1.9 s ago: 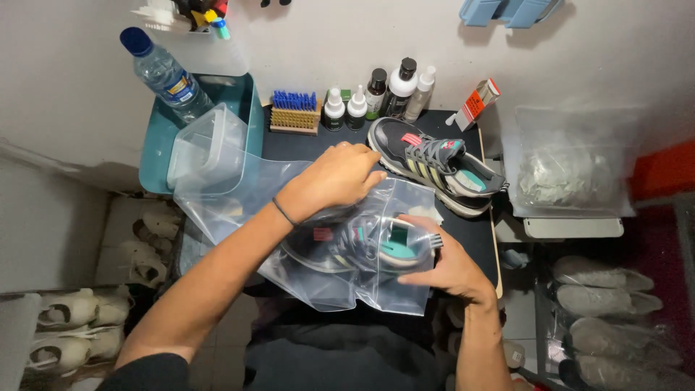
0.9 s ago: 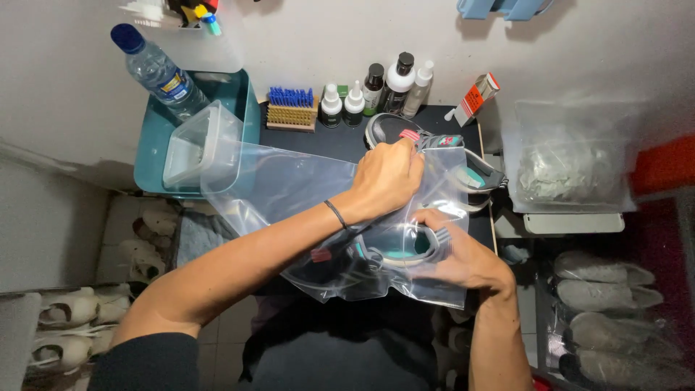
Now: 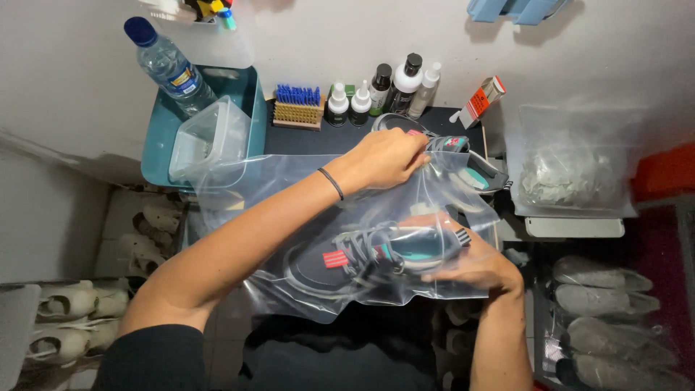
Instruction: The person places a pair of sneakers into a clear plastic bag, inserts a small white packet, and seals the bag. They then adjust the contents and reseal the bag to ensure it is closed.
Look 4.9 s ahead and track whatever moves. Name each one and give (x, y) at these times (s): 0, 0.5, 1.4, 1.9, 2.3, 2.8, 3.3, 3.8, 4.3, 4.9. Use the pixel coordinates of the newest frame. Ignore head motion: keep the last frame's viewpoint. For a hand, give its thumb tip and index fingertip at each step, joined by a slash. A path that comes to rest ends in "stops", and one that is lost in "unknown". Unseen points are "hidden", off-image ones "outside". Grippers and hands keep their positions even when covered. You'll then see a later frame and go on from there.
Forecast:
clear plastic zip bag: (347, 226) (340, 227) (332, 227) (329, 224) (327, 223) (324, 229) (336, 225) (332, 227) (335, 231) (325, 238)
gray sneaker with teal insole: (375, 255) (350, 255) (343, 255) stops
gray sneaker with teal insole: (443, 161) (443, 161) (443, 161) (443, 161) (443, 161) (446, 156) (479, 156) (534, 202) (490, 202) (450, 205)
left hand: (422, 157)/(415, 156) (417, 169)/(404, 176) (402, 166)/(391, 176) (388, 154)/(378, 165) (396, 140)/(392, 144) (421, 203)/(446, 201) (441, 184)/(431, 182) (421, 177)/(428, 181) (445, 181)/(441, 185) (458, 182)/(445, 183)
right hand: (427, 289)/(420, 232) (393, 284)/(385, 243) (383, 299)/(378, 236) (416, 252)/(412, 217) (497, 199)/(521, 178) (454, 186)/(493, 156) (485, 186)/(529, 168) (561, 230)/(594, 200) (511, 226)/(543, 186) (469, 229)/(497, 190)

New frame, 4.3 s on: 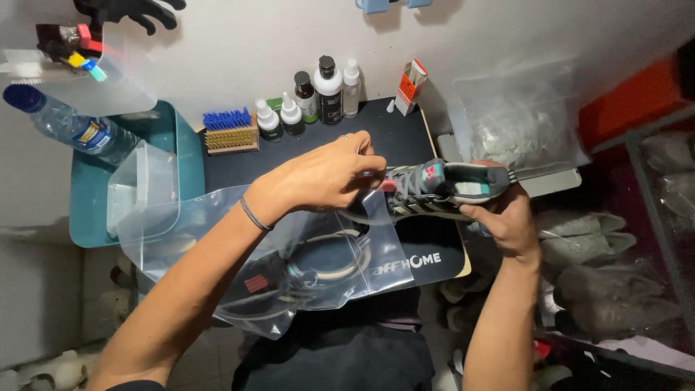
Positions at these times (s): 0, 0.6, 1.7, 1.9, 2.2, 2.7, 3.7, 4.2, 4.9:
clear plastic zip bag: (271, 258) (260, 270) (263, 268) (264, 269) (263, 263) (273, 261) (283, 259) (279, 259) (272, 264)
gray sneaker with teal insole: (429, 190) (386, 204) (340, 223) (337, 217) (327, 213) (306, 216) (297, 223) (292, 223) (285, 226)
left hand: (372, 183)/(371, 187) (381, 183)/(372, 185) (398, 203)/(390, 205) (362, 150)/(364, 144) (348, 168)/(325, 187) (339, 167)/(342, 182) (347, 172)/(351, 183) (341, 171)/(345, 185) (334, 169)/(334, 186)
right hand: (456, 209)/(478, 162) (413, 222)/(430, 178) (374, 234)/(382, 193) (372, 235)/(381, 186) (367, 228)/(383, 177) (346, 228)/(358, 191) (341, 222)/(355, 212) (338, 243)/(346, 242) (338, 238)/(350, 200)

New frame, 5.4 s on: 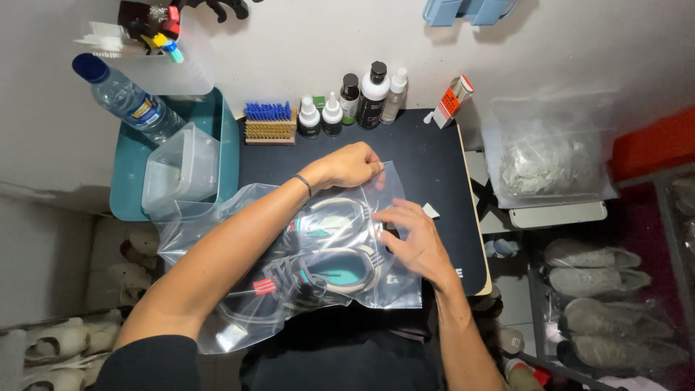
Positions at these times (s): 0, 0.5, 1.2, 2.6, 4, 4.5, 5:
clear plastic zip bag: (299, 256) (299, 258) (319, 254) (310, 344) (340, 311) (334, 330) (335, 336)
gray sneaker with teal insole: (304, 279) (304, 279) (333, 280) outside (351, 387) outside outside
gray sneaker with teal insole: (309, 225) (309, 225) (294, 240) outside (305, 361) (298, 372) (302, 388)
left hand: (378, 170)/(379, 189) (370, 166)/(368, 184) (311, 133)/(320, 143) (149, 289)/(192, 271) (285, 268)/(310, 288) (256, 350)/(299, 271) (303, 330)/(303, 327)
right hand: (380, 237)/(372, 219) (429, 247)/(420, 260) (420, 235)/(433, 240) (465, 277)/(509, 241) (450, 237)/(482, 224) (393, 293)/(371, 288) (412, 298)/(389, 300)

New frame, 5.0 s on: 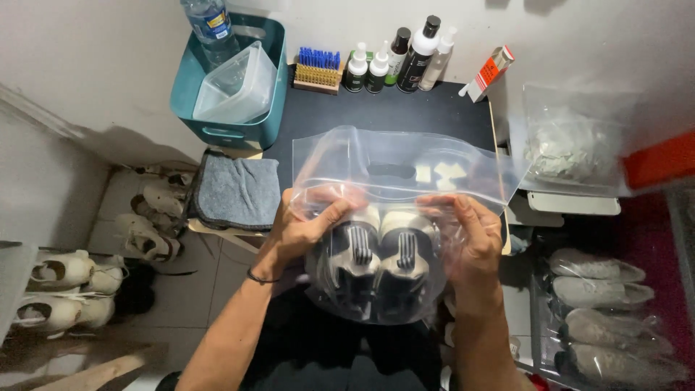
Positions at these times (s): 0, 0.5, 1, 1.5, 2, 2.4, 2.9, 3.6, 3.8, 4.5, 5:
clear plastic zip bag: (386, 223) (381, 226) (377, 218) (378, 209) (367, 204) (367, 209) (367, 210) (373, 215) (374, 213) (368, 220) (374, 213)
gray sneaker with teal insole: (405, 263) (398, 267) (395, 257) (398, 254) (391, 255) (391, 256) (390, 257) (398, 259) (397, 255) (393, 261) (399, 251)
gray sneaker with teal insole: (352, 258) (342, 267) (344, 256) (344, 254) (338, 251) (338, 250) (338, 254) (344, 260) (342, 252) (339, 255) (344, 248)
left hand: (360, 205)/(359, 205) (342, 203)/(354, 209) (303, 162)/(321, 149) (288, 143)/(327, 146) (300, 103)/(320, 116) (322, 119)/(337, 135) (327, 132)/(342, 132) (308, 158)/(341, 159) (302, 150)/(330, 140) (297, 141)/(314, 135) (329, 106)/(319, 69)
right hand: (462, 195)/(438, 200) (456, 203)/(431, 204) (463, 180)/(442, 170) (483, 177)/(457, 187) (446, 126)/(428, 139) (442, 129)/(426, 145) (449, 131)/(429, 138) (475, 175)/(441, 174) (465, 170)/(440, 168) (514, 149)/(475, 159) (421, 176)/(421, 157)

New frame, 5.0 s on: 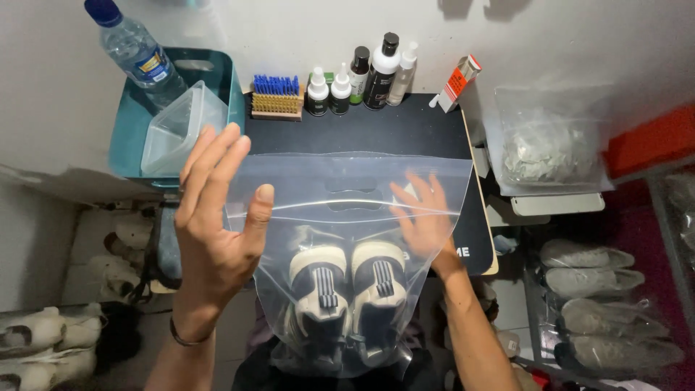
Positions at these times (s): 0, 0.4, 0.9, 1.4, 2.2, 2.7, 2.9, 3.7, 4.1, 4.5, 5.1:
small white packets: (414, 198) (407, 198) (399, 198) (399, 180) (398, 164) (406, 163) (405, 162) (406, 162) (415, 154) (395, 125) (363, 185)
small white packets: (396, 201) (396, 201) (396, 201) (396, 201) (396, 201) (396, 201) (396, 201) (356, 172) (332, 155) (289, 146) (312, 193)
left hand: (264, 187)/(248, 144) (294, 189)/(288, 155) (308, 213)/(300, 191) (294, 129)/(295, 111) (344, 171)/(354, 153) (357, 182)/(360, 168) (369, 174)/(371, 169) (377, 188)/(384, 174) (332, 163)/(332, 150) (293, 155)/(289, 149) (306, 207)/(307, 195)
right hand: (395, 209)/(393, 187) (399, 203)/(399, 195) (395, 199)/(399, 197) (402, 176)/(397, 180) (398, 162)/(396, 146) (406, 162)/(407, 151) (404, 163)/(405, 151) (402, 164)/(404, 153) (413, 154)/(413, 145) (391, 134)/(375, 120) (362, 197)/(346, 195)

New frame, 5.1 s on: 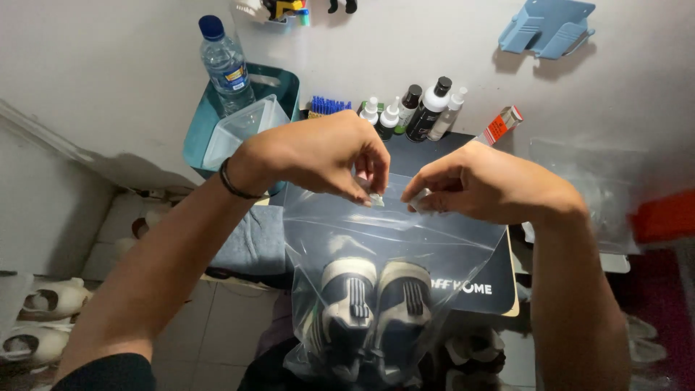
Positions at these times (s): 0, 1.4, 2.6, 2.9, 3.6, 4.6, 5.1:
left hand: (369, 210)/(373, 200) (326, 192)/(299, 122) (322, 234)/(328, 239) (312, 225)/(326, 235) (298, 213)/(308, 222) stops
right hand: (419, 209)/(403, 206) (492, 197)/(509, 153) (459, 258)/(458, 261) (486, 249)/(465, 253) (491, 245)/(481, 252) (482, 243)/(467, 246) (469, 239)/(455, 241)

